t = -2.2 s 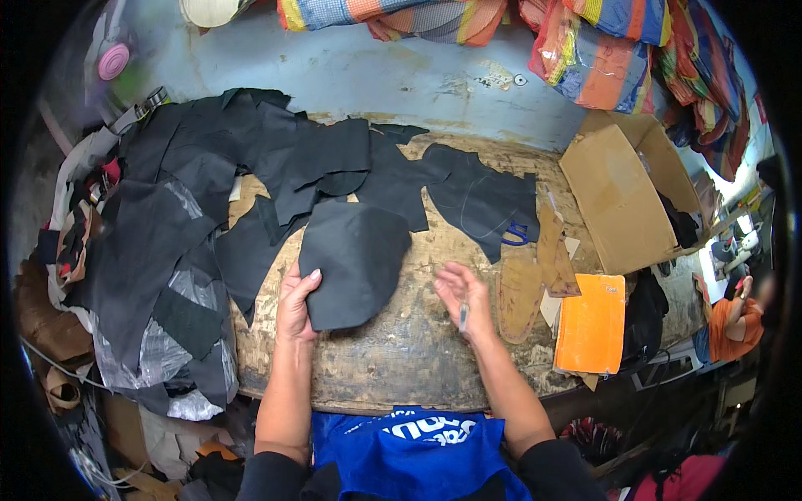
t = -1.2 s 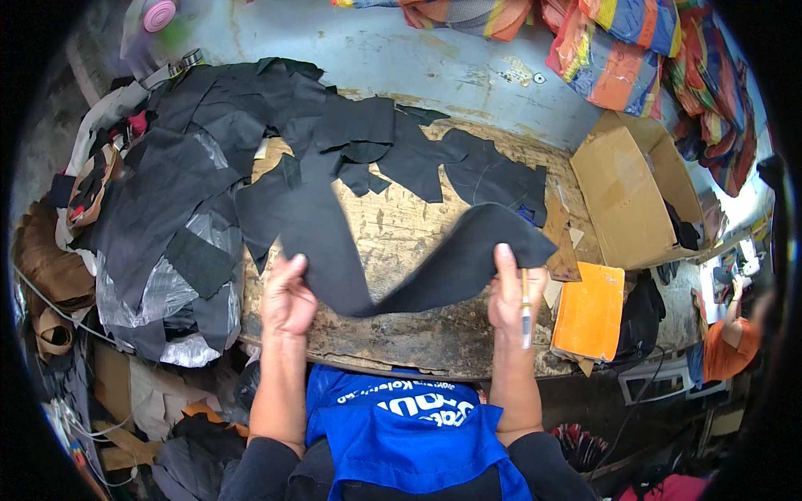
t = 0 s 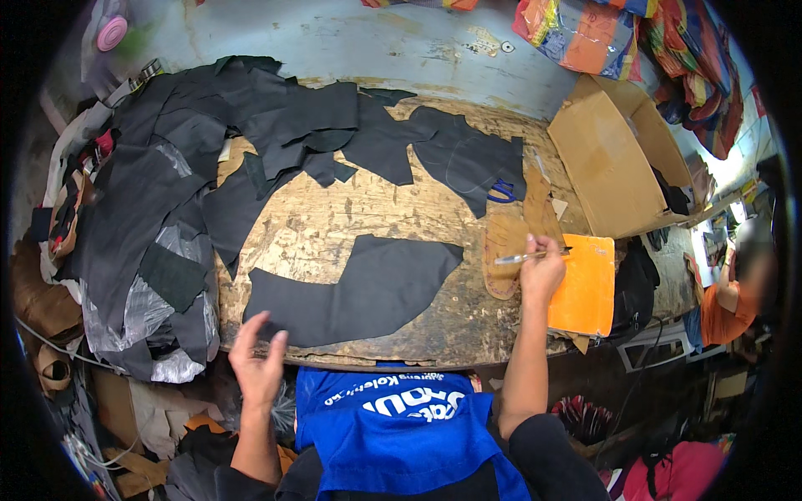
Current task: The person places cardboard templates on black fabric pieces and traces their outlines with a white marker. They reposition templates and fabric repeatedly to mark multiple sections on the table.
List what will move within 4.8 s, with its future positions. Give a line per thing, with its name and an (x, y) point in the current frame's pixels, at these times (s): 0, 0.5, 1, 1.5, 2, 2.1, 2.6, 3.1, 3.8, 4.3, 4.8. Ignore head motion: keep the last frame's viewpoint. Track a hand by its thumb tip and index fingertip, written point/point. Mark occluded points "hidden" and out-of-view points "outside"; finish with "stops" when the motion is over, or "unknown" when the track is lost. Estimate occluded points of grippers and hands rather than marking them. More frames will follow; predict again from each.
white marker pen: (529, 256) (547, 242) (513, 268) (578, 303) (566, 307) (571, 306) (548, 291) (514, 260) (488, 295) (504, 276) (495, 259)
orange notebook: (583, 286) (583, 286) (583, 286) (587, 287) (587, 286) (591, 289) (600, 286) stops
curved cardboard template: (539, 207) (539, 207) (539, 207) (539, 207) (539, 207) (539, 207) (539, 207) (533, 209) (518, 211) stops
rounded oblong cardboard template: (504, 250) (504, 250) (504, 250) (504, 250) (504, 250) (504, 250) (504, 250) (504, 250) (504, 250) (507, 268) (492, 271)
red-stained angular cardboard template: hidden hidden hidden (531, 242) (531, 242) (531, 242) (531, 242) (509, 244) (470, 266) (481, 267) (481, 267)
left hand: (281, 338)/(265, 316) (370, 332)/(354, 296) stops
right hand: (529, 237)/(538, 239) (537, 238)/(561, 226) (491, 266)/(522, 248) (566, 297)/(592, 284) (558, 313)/(585, 281) (563, 312)/(589, 282) (538, 279)/(561, 258) (503, 254)/(526, 239) (486, 282)/(513, 265) (493, 274)/(522, 260) (495, 264)/(508, 256)

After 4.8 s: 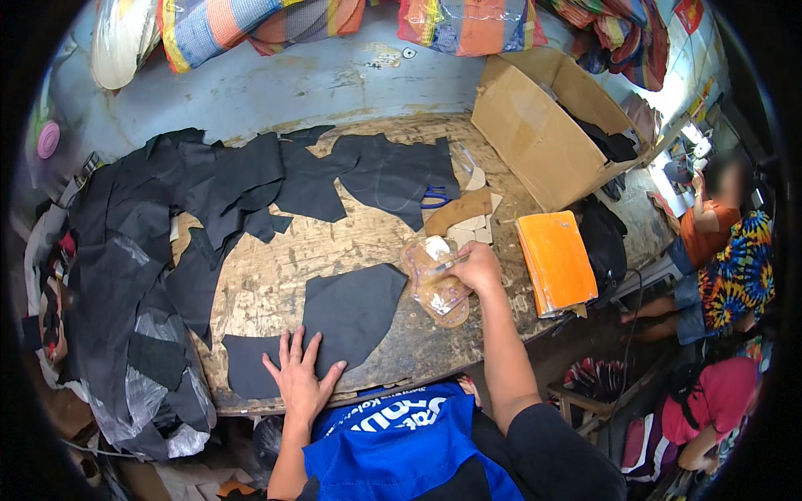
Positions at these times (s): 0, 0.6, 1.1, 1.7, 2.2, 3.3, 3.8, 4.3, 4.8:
white marker pen: (449, 263) (575, 234) (553, 273) (528, 293) (500, 297) (488, 202) (507, 221) (420, 291) (422, 282)
curved cardboard template: (456, 209) (456, 209) (456, 209) (456, 209) (456, 209) (460, 208) (440, 200) (348, 298) (352, 296)
rounded oblong cardboard template: (439, 281) (547, 248) (521, 259) (514, 266) (509, 272) hidden hidden (510, 299) (510, 299)
right hand: (449, 268)/(461, 257) (572, 224)/(577, 223) (556, 226)/(556, 224) (525, 293)/(527, 267) (488, 289)/(505, 276) (481, 208)/(493, 201) (475, 208)/(480, 203) (408, 280)/(415, 258) (407, 279)/(408, 259)

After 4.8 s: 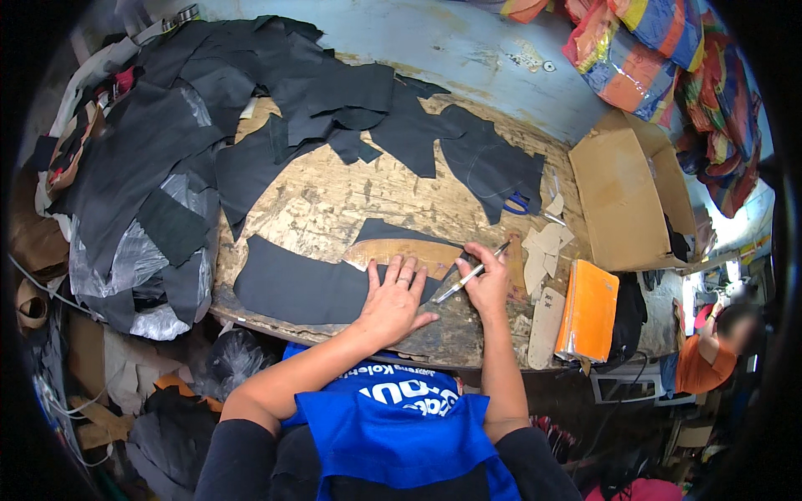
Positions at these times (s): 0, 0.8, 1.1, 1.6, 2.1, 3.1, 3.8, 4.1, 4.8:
white marker pen: (471, 273) (469, 273) (469, 273) (470, 271) (409, 163) (537, 313) (447, 293) (444, 300) (484, 299)
curved cardboard template: (402, 254) (405, 254) (405, 254) (406, 255) (395, 236) hidden (432, 233) stops
large jagged black fabric piece: (407, 132) (407, 132) (407, 132) (407, 132) (404, 125) (385, 228) (351, 271) (355, 268) (368, 224)
wide tapered black fabric piece: (244, 175) (244, 175) (244, 175) (244, 175) (244, 175) (244, 175) (244, 175) (251, 163) (324, 201)
right hand: (459, 263)/(469, 246) (455, 262)/(468, 247) (455, 265)/(468, 248) (456, 262)/(468, 245) (414, 162)/(432, 160) (494, 294)/(490, 252) (435, 281)/(439, 266) (442, 267)/(448, 260) (458, 261)/(404, 225)

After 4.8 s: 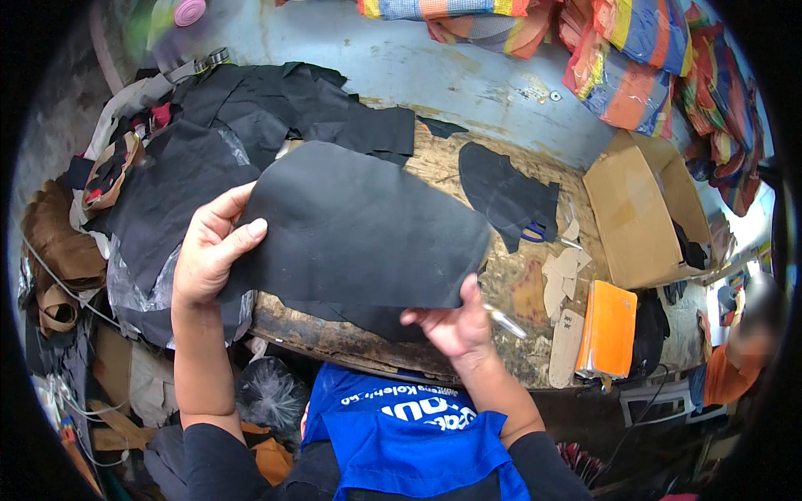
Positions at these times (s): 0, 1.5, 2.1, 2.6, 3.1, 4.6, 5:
white marker pen: (499, 317) (476, 366) (482, 346) (493, 279) (537, 266) (503, 260) (449, 351)
curved cardboard template: (454, 263) (454, 263) (454, 263) (455, 263) (473, 237) (483, 198) (407, 293)
wide tapered black fabric piece: (357, 234) (401, 311) (388, 307) (412, 304) (421, 309) (403, 323) (403, 323)
left hand: (263, 226)/(274, 185) (360, 330)/(335, 296) (331, 331)/(317, 305) (351, 315)/(349, 287) (347, 326)/(355, 310) (349, 307)/(344, 291) (370, 321)/(376, 307)
right hand: (474, 283)/(427, 255) (473, 331)/(481, 323) (446, 323)/(444, 330) (473, 271)/(482, 252) (512, 245)/(522, 235) (496, 234)/(499, 222) (403, 324)/(406, 305)

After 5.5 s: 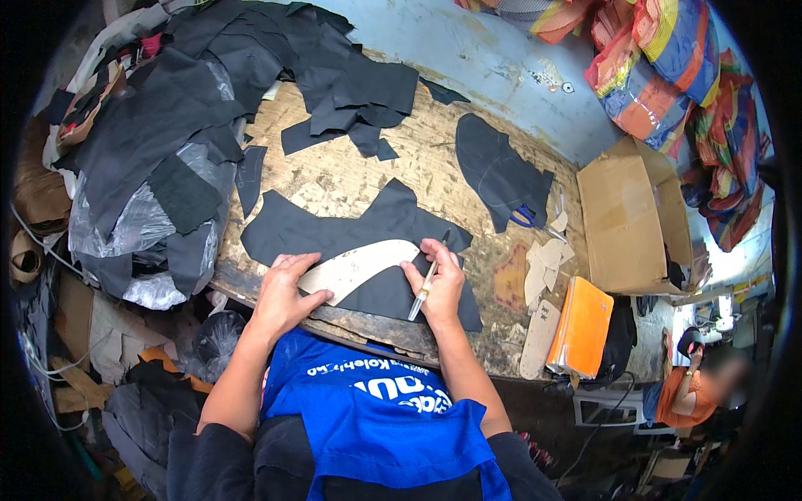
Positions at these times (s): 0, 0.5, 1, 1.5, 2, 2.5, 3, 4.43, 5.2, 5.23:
white marker pen: (427, 279) (438, 285) (459, 280) (504, 275) (450, 259) (361, 264) (359, 250) (479, 245) (348, 309) (367, 306)
curved cardboard template: (358, 266) (361, 267) (372, 275) (366, 274) (361, 278) (384, 273) (384, 273) (379, 269) (382, 275) (379, 276)
left hand: (322, 290)/(316, 257) (314, 293)/(309, 265) (333, 314)/(331, 291) (400, 361)/(386, 295) (408, 359)/(392, 295) (403, 354)/(398, 302) (402, 355)/(398, 303) (409, 323)/(395, 273) (371, 286)/(374, 251) (359, 287)/(362, 246)
right hand: (406, 265)/(426, 243) (415, 262)/(433, 247) (429, 259)/(441, 243) (494, 247)/(480, 234) (410, 255)/(409, 250) (324, 284)/(327, 281) (328, 263)/(333, 260) (439, 247)/(442, 252) (315, 317)/(314, 313) (330, 315)/(330, 311)

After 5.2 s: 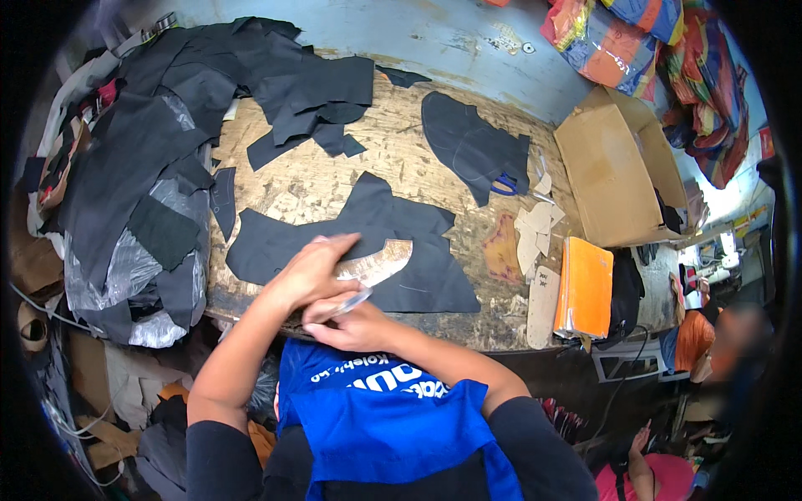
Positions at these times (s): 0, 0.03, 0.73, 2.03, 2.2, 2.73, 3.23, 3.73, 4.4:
white marker pen: (341, 307) (360, 300) (432, 273) (424, 279) (427, 277) (442, 284) (469, 246) (521, 160) (560, 291)
curved cardboard template: (370, 267) (367, 268) (312, 232) (311, 233) (311, 232) (270, 211) (266, 209) (276, 208) (478, 233)
wide tapered black fabric piece: (411, 282) (411, 282) (411, 282) (411, 282) (411, 282) (366, 266) (389, 253) (463, 135) (461, 134)
left hand: (360, 280)/(358, 244) (349, 283)/(345, 241) (288, 248)/(279, 236) (285, 251)/(277, 239) (285, 250)/(276, 238) (256, 238)/(248, 231) (252, 237)/(247, 229) (272, 247)/(266, 235) (343, 267)/(324, 229)
right hand: (310, 322)/(308, 317) (325, 316)/(324, 313) (391, 270)/(394, 270) (390, 269)/(396, 267) (393, 269)/(397, 268) (435, 255)/(444, 247) (463, 212)/(460, 211) (512, 135)/(516, 135) (523, 245)/(537, 235)

